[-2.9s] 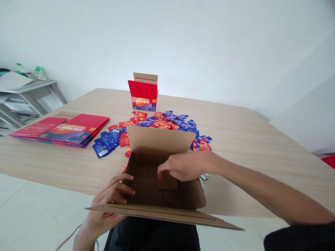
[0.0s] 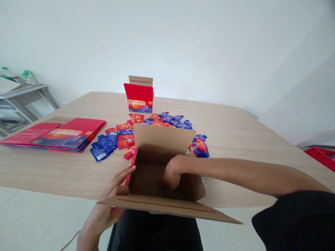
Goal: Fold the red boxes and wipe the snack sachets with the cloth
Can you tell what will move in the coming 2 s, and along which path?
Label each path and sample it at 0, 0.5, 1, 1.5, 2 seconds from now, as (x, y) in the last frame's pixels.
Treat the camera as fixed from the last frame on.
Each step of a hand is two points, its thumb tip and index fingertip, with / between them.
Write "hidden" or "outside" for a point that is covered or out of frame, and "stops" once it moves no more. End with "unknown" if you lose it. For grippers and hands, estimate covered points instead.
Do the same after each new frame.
red cardboard box: (162, 178) (160, 176) (158, 175) (155, 173) (155, 145)
left hand: (125, 194)/(129, 197) (127, 194)/(127, 195) (132, 193)/(123, 174) (136, 203)/(132, 204) (131, 163)/(124, 154)
right hand: (164, 181)/(159, 184) (214, 220)/(200, 193) (196, 211)/(184, 201) (193, 204)/(182, 198) (195, 175)/(185, 169)

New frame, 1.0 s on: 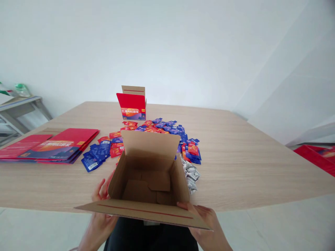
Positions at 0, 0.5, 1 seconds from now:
red cardboard box: (148, 183) (146, 180) (145, 152)
left hand: (122, 203)/(113, 183) (127, 213)/(124, 215) (121, 171)/(115, 163)
right hand: (187, 217)/(174, 208) (183, 211)/(173, 204) (182, 179)/(172, 174)

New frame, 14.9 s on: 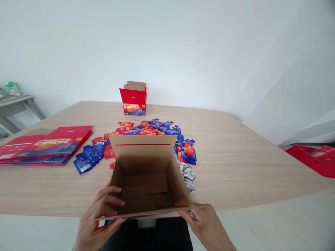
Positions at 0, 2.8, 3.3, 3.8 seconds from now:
red cardboard box: (147, 183) (167, 107) (164, 103) (164, 103)
right hand: (178, 207)/(173, 207) (166, 120)/(164, 117) (163, 121)/(160, 117) (161, 126)/(156, 123)

